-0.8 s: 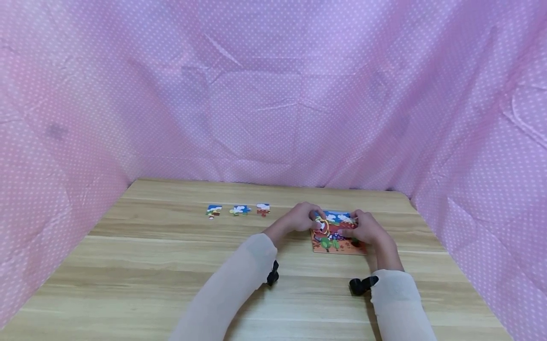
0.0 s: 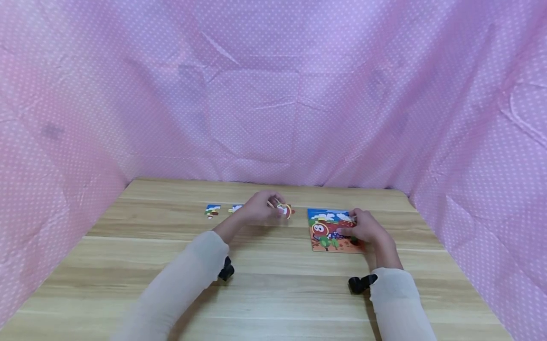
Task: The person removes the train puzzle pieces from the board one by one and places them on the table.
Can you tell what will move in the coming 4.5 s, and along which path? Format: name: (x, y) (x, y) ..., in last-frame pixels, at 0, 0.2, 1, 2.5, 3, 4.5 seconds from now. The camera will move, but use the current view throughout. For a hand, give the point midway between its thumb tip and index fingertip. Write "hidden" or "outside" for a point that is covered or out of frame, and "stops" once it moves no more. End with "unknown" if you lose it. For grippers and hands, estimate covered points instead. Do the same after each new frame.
puzzle piece with train face: (285, 210) (274, 209) (237, 218) (208, 230) stops
left hand: (282, 210) (270, 209) (231, 218) (202, 230) (201, 232) (298, 218)

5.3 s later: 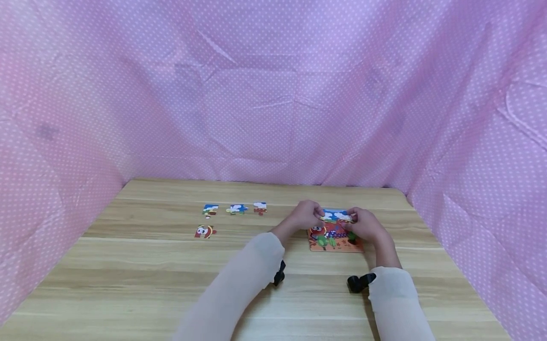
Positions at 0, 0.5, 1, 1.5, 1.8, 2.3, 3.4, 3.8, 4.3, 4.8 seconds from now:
red puzzle piece with purple wheels: (334, 230) (335, 230) (335, 229) (334, 228) (335, 227) (330, 222) (287, 215) (266, 216) (242, 222) (232, 226)
left hand: (323, 224) (331, 230) (331, 228) (331, 227) (330, 222) (326, 216) (282, 208) (261, 209) (238, 213) (227, 218)

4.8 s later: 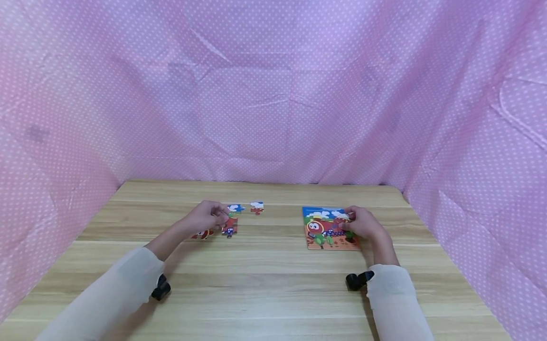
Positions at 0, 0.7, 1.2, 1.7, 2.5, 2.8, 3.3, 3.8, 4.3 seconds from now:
left hand: (224, 219) (224, 225) (227, 223) (253, 216) (304, 219) (315, 221) (329, 225) (338, 228) (339, 231)

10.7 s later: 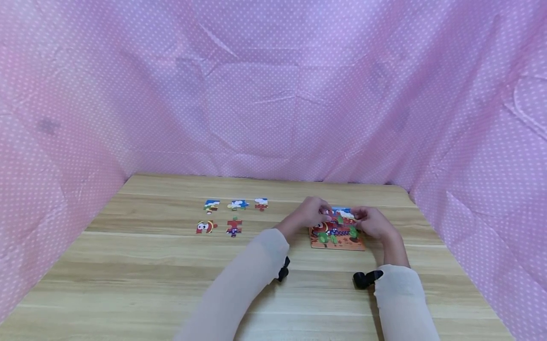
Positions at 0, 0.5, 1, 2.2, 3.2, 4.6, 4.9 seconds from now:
red puzzle piece with green cactus: (335, 218) (320, 211) (305, 211) (267, 222) (261, 227) hidden hidden
left hand: (332, 216) (318, 212) (302, 209) (263, 221) (255, 229) (300, 225) (315, 228)
right hand: (354, 221) (354, 221) (354, 221) (354, 221) (354, 221) (346, 226) (341, 229)

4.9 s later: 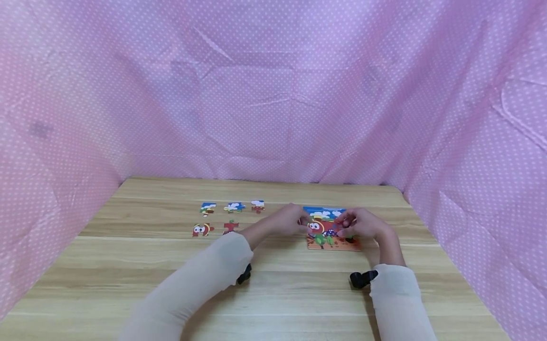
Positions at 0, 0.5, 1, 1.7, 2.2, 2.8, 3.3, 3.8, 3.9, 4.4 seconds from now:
orange corner puzzle piece with green plant: (317, 242) (317, 242) (317, 242) (318, 241) (319, 240) (319, 237) (319, 235) (307, 234) (302, 234) (273, 233)
left hand: (311, 229) (319, 236) (320, 240) (319, 237) (320, 237) (313, 231) (314, 230) (305, 227) (301, 226) (273, 224)

